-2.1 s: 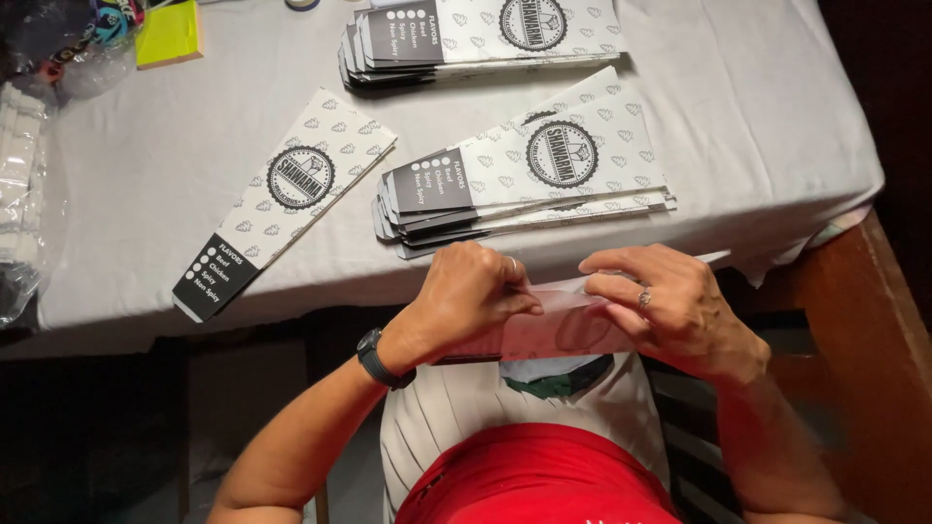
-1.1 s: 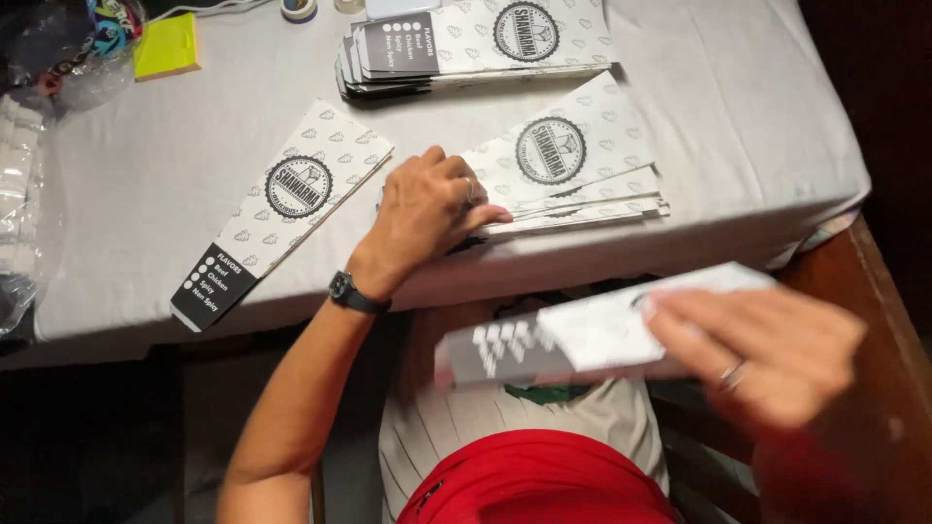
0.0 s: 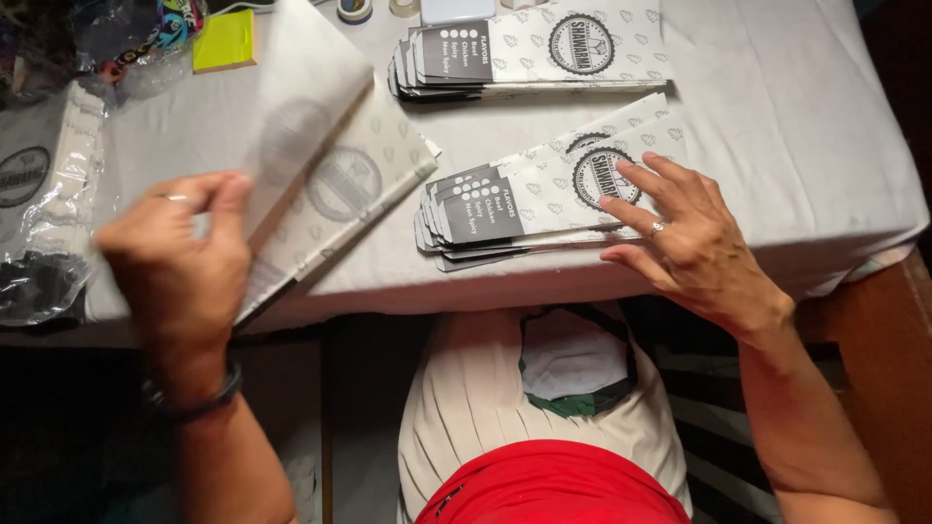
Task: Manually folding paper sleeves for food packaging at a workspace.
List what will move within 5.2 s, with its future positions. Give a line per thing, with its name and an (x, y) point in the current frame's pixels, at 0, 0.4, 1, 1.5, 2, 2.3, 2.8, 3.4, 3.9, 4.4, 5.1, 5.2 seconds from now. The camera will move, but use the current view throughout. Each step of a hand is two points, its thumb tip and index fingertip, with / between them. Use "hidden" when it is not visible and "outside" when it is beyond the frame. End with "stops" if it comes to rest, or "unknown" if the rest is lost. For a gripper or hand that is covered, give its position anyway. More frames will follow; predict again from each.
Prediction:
bunch of printed paper sleeves: (299, 167) (576, 266) (595, 355) (584, 425) (614, 357) (605, 338) (608, 335) (611, 389) (576, 410) (600, 329) (610, 341) (607, 339)
printed paper sleeve: hidden hidden (607, 213) (592, 176) (572, 175) (572, 175) (572, 175) hidden hidden hidden hidden hidden
printed paper sleeve: hidden hidden hidden hidden hidden hidden hidden (617, 190) (583, 162) (565, 167) stops
left hand: (237, 176)/(233, 185) (505, 269)/(488, 254) (577, 169)/(538, 182) (572, 144)/(555, 139) (618, 314)/(576, 290) (568, 316)/(571, 319) (590, 312)/(583, 309) (583, 143)/(550, 142) (560, 208)/(535, 171) (565, 319)/(563, 319) (600, 338)/(580, 328) (605, 318)/(574, 303)
right hand: (604, 256)/(606, 203) (669, 353)/(683, 327) (647, 388)/(644, 388) (639, 427)/(648, 434) (642, 357)/(649, 340) (641, 320)/(644, 306) (640, 331)/(648, 329) (640, 492)/(631, 474) (641, 426)/(622, 421) (634, 338)/(628, 317) (625, 334)/(636, 313) (639, 347)/(644, 341)

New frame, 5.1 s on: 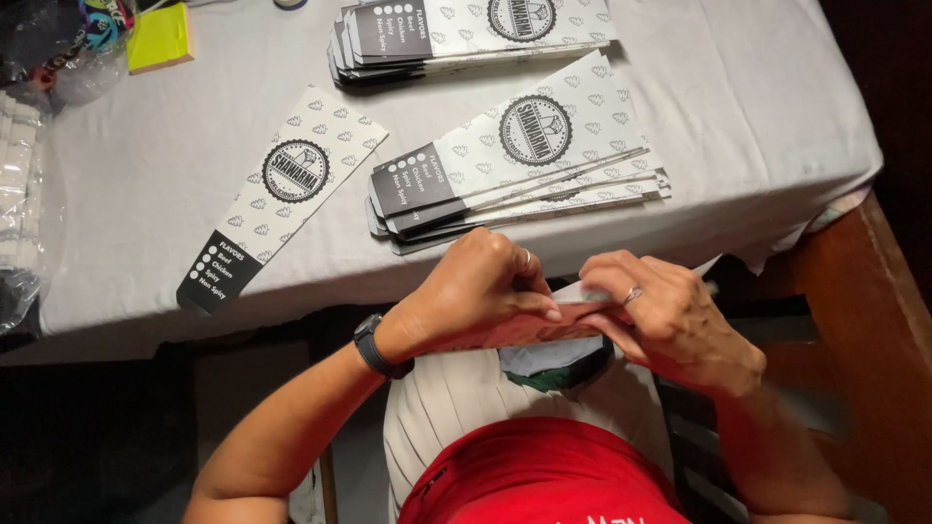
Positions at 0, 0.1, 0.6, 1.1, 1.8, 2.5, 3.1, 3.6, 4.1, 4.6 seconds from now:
bunch of printed paper sleeves: (561, 317) (555, 315) (544, 428) (565, 311) (559, 314) (559, 381) (555, 427) (559, 330) (552, 312) (556, 336)
printed paper sleeve: hidden hidden (517, 132) (513, 155) (513, 155) (513, 155) (513, 155) hidden hidden hidden
printed paper sleeve: hidden hidden hidden hidden hidden (592, 312) (535, 88) (515, 143) (506, 141) (506, 141)
left hand: (558, 315)/(539, 307) (559, 295)/(530, 283) (477, 113)/(454, 120) (550, 321)/(522, 309) (539, 269)/(515, 279) (531, 346)/(550, 322) (477, 82)/(484, 89) (522, 217)/(500, 202) (527, 300)/(519, 296) (497, 166)/(484, 174)
right hand: (580, 310)/(588, 288) (590, 321)/(596, 315) (566, 399)/(587, 417) (589, 292)/(592, 298) (581, 316)/(599, 313) (587, 371)/(589, 372) (578, 414)/(606, 430) (592, 323)/(591, 331) (579, 294)/(570, 288) (592, 394)/(578, 369)

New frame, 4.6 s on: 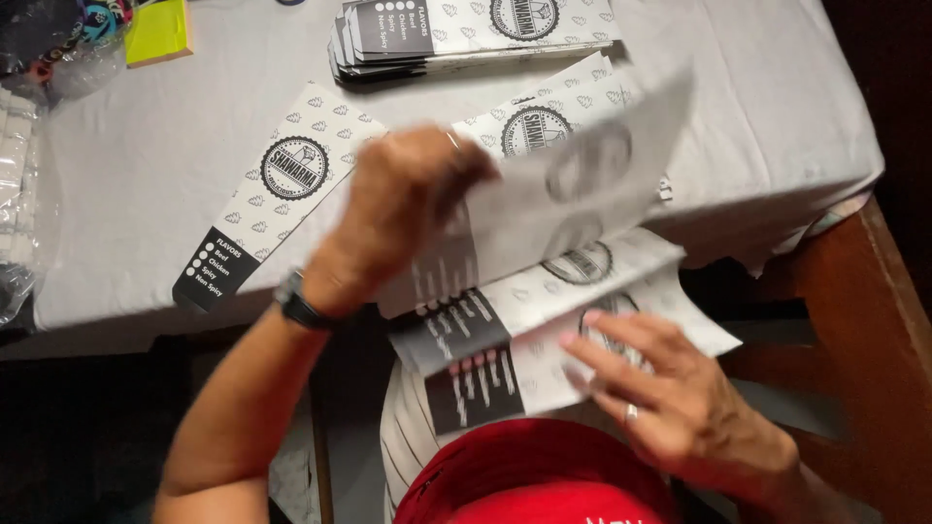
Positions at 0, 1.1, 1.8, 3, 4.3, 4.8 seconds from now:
bunch of printed paper sleeves: (553, 338) (551, 304) (563, 312) (561, 337) (558, 320) (547, 338)
printed paper sleeve: (539, 196) (512, 128) (512, 128) (512, 128) hidden hidden
printed paper sleeve: hidden hidden hidden (541, 185) (507, 137) (507, 137)
left hand: (495, 166)/(483, 174) (535, 293)/(532, 288) (543, 291)/(536, 286) (515, 153)/(486, 146) (538, 314)/(526, 314) (549, 318)/(530, 309)
right hand: (589, 396)/(575, 371) (586, 289)/(570, 271) (578, 326)/(590, 321) (623, 432)/(592, 398) (590, 315)/(568, 302) (588, 321)/(582, 324)

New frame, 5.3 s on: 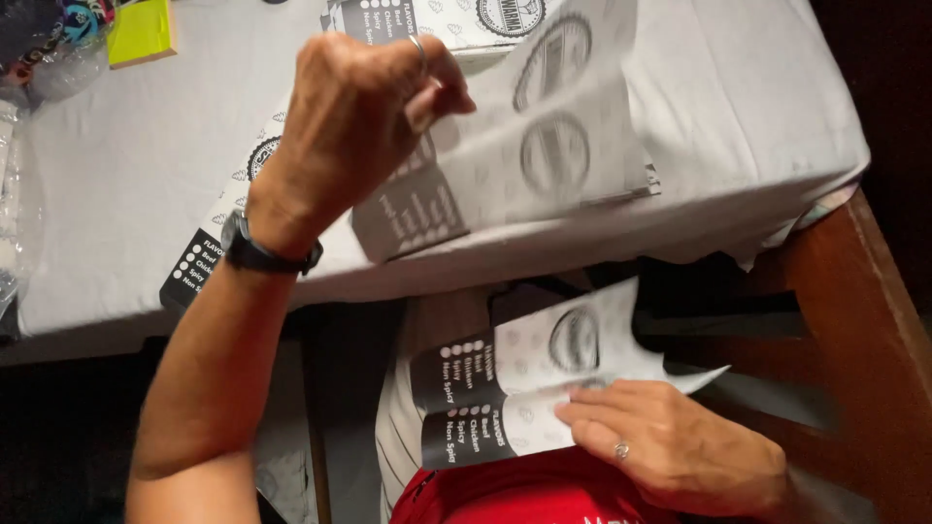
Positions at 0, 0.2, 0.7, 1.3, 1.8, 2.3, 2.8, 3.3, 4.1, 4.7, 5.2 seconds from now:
bunch of printed paper sleeves: (546, 381) (540, 413) (555, 302) (539, 329) (542, 397) (577, 149) (491, 146) (500, 149) hidden hidden hidden
bunch of printed paper sleeves: (240, 196) (240, 196) (240, 196) (240, 196) (240, 196) (240, 196) (245, 180) (218, 127) (467, 153) (440, 170) (448, 182)
printed paper sleeve: (517, 138) (513, 117) (504, 142) (504, 142) hidden hidden hidden hidden hidden hidden hidden
printed paper sleeve: hidden hidden hidden hidden (509, 120) (471, 122) hidden hidden hidden hidden hidden
left hand: (472, 94)/(456, 97) (474, 114)/(455, 95) (548, 320)/(522, 302) (540, 295)/(528, 293) (454, 94)/(437, 100) (372, 171)/(363, 149) (286, 237)/(266, 213) (193, 200)/(212, 193) (447, 173)/(444, 169) (461, 172)/(441, 165) (474, 174)/(458, 167)
right hand: (595, 451)/(565, 423) (587, 407)/(564, 396) (588, 289)/(576, 302) (571, 315)/(586, 309) (583, 430)/(580, 423) (598, 153)/(575, 148) (510, 172)/(492, 104) (522, 172)/(503, 92) (623, 117)/(620, 94) (483, 158)/(506, 117) (520, 144)/(536, 159)

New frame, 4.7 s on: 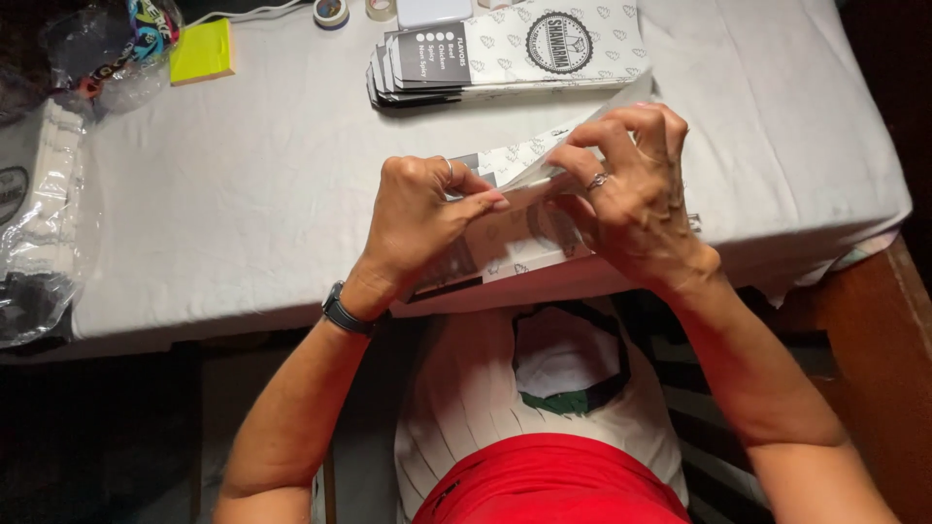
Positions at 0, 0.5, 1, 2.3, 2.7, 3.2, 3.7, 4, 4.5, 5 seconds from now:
bunch of printed paper sleeves: (532, 226) (542, 238) (626, 427) (587, 341) (612, 432) (604, 338) (584, 335) (582, 343) stops
printed paper sleeve: hidden hidden (550, 142) (545, 172) hidden hidden hidden hidden hidden hidden
left hand: (509, 203)/(489, 195) (524, 207)/(508, 199) (510, 110)/(479, 124) (583, 312)/(567, 300) (532, 112)/(499, 113) (571, 265)/(534, 230) (565, 311)/(558, 308) (571, 319)/(566, 315) (574, 329)/(559, 320) (570, 338)/(557, 328)
right hand: (537, 194)/(559, 155) (574, 182)/(589, 198) (686, 516)/(680, 455) (619, 326)/(637, 308) (618, 446)/(627, 452) (618, 345)/(634, 346) (621, 314)/(596, 301) (617, 312)/(596, 299) (615, 323)/(601, 310) (600, 324)/(605, 322)

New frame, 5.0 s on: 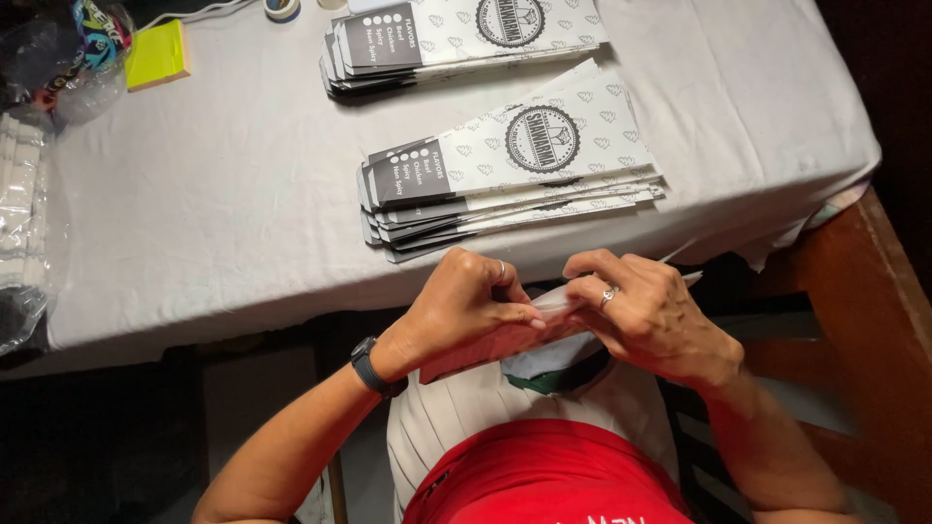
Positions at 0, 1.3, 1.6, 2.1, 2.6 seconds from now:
bunch of printed paper sleeves: (539, 323) (565, 297) (550, 312) (557, 309) (541, 439)
printed paper sleeve: hidden hidden hidden (563, 248) (521, 136)
left hand: (540, 318)/(527, 309) (553, 290)/(523, 261) (534, 294)/(529, 291) (525, 256)/(522, 251) (472, 102)/(441, 103)
right hand: (569, 302)/(573, 299) (584, 285)/(580, 295) (578, 290)/(558, 272) (579, 322)/(587, 321) (579, 396)/(582, 413)

